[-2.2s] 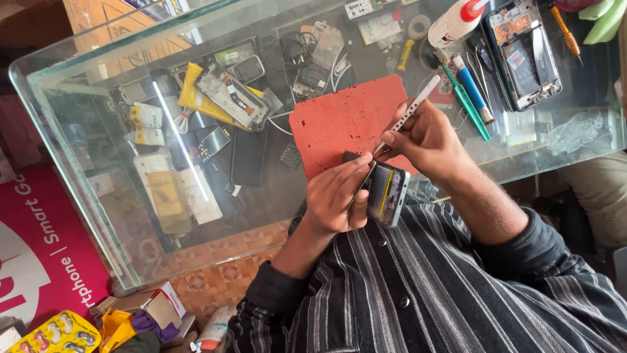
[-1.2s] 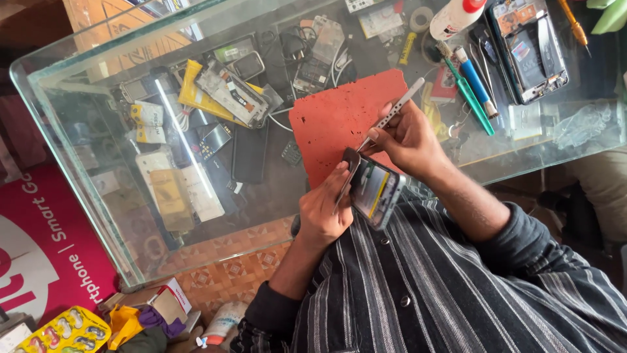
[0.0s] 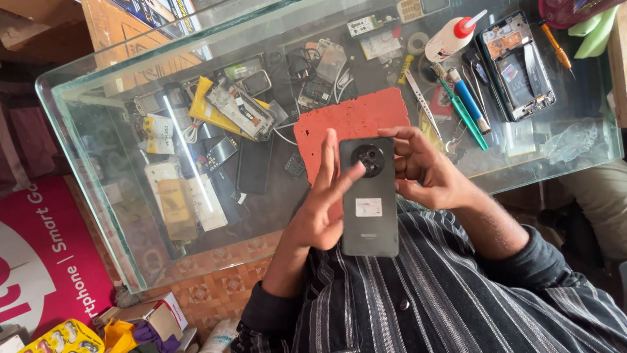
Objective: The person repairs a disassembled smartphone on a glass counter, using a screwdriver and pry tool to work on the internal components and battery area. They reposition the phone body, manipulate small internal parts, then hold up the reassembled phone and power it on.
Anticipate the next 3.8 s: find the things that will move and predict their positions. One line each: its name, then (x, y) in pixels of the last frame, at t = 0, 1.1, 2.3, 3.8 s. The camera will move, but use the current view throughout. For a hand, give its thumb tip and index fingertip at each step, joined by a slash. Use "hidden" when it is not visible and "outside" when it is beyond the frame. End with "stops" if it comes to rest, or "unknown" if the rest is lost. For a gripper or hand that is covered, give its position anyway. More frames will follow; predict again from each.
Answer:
opened smartphone body: (370, 199) (382, 184) (388, 205) (356, 158)
dark phone back cover: (369, 197) (369, 183) (376, 185) (223, 172)
left hand: (349, 208)/(362, 169) (368, 214)/(348, 139) (353, 226)/(370, 151) (344, 180)/(301, 152)
right hand: (395, 185)/(381, 131) (399, 174)/(404, 158) (401, 173)/(392, 167) (415, 101)/(411, 94)

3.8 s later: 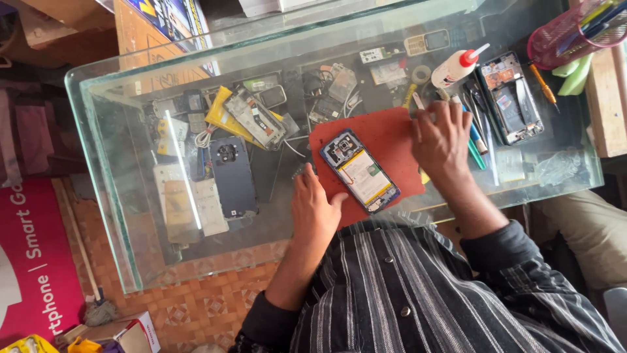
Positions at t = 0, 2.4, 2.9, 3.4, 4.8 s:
opened smartphone body: (360, 172) (342, 173) (342, 171) (340, 168) (331, 168)
red work mat: (370, 165) (339, 173) stops
left hand: (347, 193)/(308, 162) (320, 196)/(308, 129) (322, 194)/(311, 131) (322, 192)/(309, 142) (315, 193)/(299, 147)

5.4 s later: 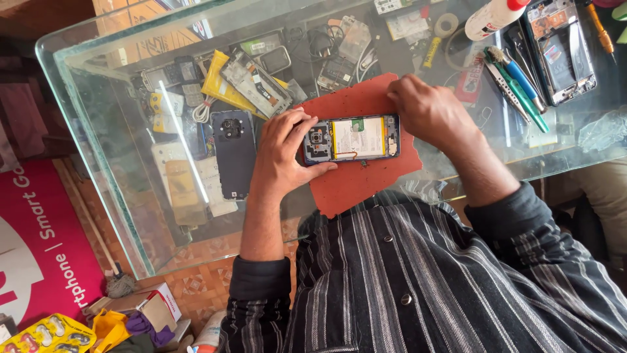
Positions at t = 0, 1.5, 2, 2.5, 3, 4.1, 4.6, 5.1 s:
opened smartphone body: (351, 138) (375, 129) stops
dark phone back cover: (234, 154) (234, 154) (234, 154) (234, 154) (235, 144) (265, 142) stops
blue precision screwdriver: hidden (399, 153) (377, 144) (366, 156) (364, 148) (361, 147) (371, 147) (386, 137)
left hand: (333, 169)/(314, 120) (352, 171)/(328, 113) (354, 169)/(328, 113) (355, 168)/(329, 113) (267, 146)/(239, 134) (354, 164)/(353, 156) stops
right hand: (397, 96)/(400, 92) (392, 166)/(409, 142) (374, 152)/(389, 135) (366, 162)/(364, 153) (365, 155)/(369, 140) (368, 160)/(365, 145) (359, 157)/(360, 140) (384, 146)/(391, 121)

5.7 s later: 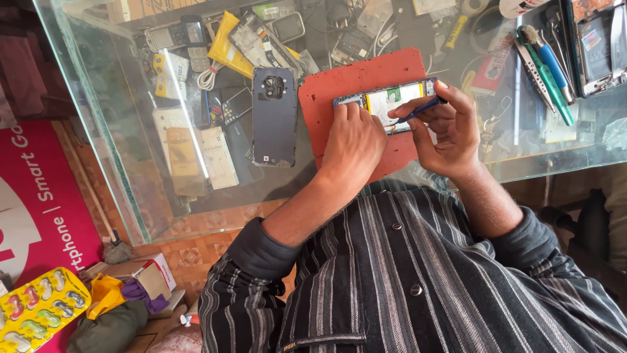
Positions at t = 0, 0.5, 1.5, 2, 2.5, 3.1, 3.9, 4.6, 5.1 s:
blue precision screwdriver: (419, 110) (413, 109) (408, 103) (392, 104) (370, 114) (368, 118) (373, 111) (378, 108) (392, 93)
left hand: (360, 136)/(358, 130) (361, 135)/(355, 137) (356, 139)/(350, 129) (275, 138)/(266, 126) (279, 131)/(275, 123) (345, 139)/(336, 124) (367, 143)/(360, 123) (367, 142)/(360, 124) (366, 132)/(357, 115)
right hand: (413, 120)/(439, 84) (408, 122)/(434, 78) (396, 119)/(431, 87) (383, 115)/(410, 102) (363, 120)/(374, 112) (372, 125)/(376, 112) (378, 117)/(375, 99) (379, 121)/(384, 93) (389, 107)/(411, 70)

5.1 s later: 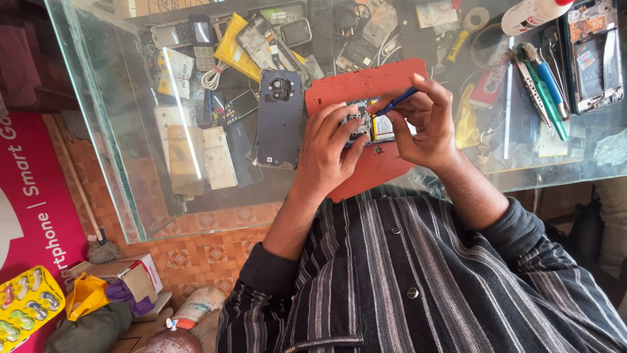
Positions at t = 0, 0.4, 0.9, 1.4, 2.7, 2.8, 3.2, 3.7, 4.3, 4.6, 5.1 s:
blue precision screwdriver: (396, 101) (389, 92) (371, 99) (374, 100) (368, 108) (377, 144) (379, 171) (382, 184) (370, 113) (363, 117) (365, 117)
left hand: (367, 138)/(359, 121) (375, 150)/(340, 96) (374, 150)/(338, 99) (369, 142)/(326, 96) (377, 147)/(366, 112) (372, 147)/(365, 113) (358, 145)/(351, 108) (339, 134)/(336, 102) stops
right hand: (391, 114)/(415, 79) (380, 106)/(409, 83) (364, 106)/(368, 91) (373, 107)/(380, 84) (381, 112)/(362, 91) (376, 122)/(355, 103) (388, 160)/(358, 148) (401, 181)/(382, 168) (368, 120)/(383, 103) (360, 127)/(372, 109) (357, 129)/(376, 108)

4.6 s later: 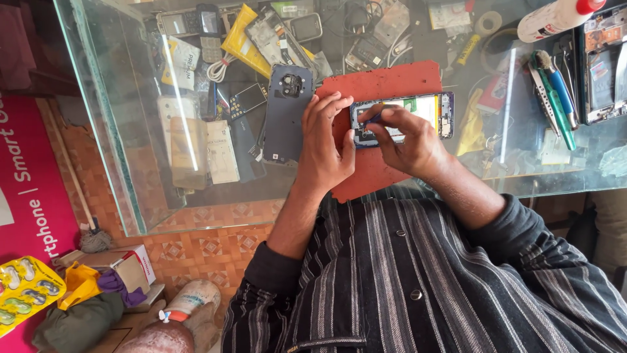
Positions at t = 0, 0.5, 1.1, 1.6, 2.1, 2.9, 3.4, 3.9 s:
blue precision screwdriver: (373, 119) (373, 118) (365, 123) (363, 121) (366, 120) (361, 120) (360, 118) (389, 134)
left hand: (349, 130)/(346, 101) (348, 131)/(346, 101) (348, 130)/(343, 99) (350, 132)/(340, 98) (367, 129)/(371, 110) (366, 132)/(363, 104) (360, 128)/(358, 103) (366, 151)/(343, 96)
right hand: (368, 128)/(383, 112) (364, 130)/(386, 110) (360, 128)/(363, 116) (366, 137)/(370, 120) (395, 136)/(371, 116) (388, 128)/(362, 114) (358, 142)/(372, 111) (382, 139)/(396, 127)

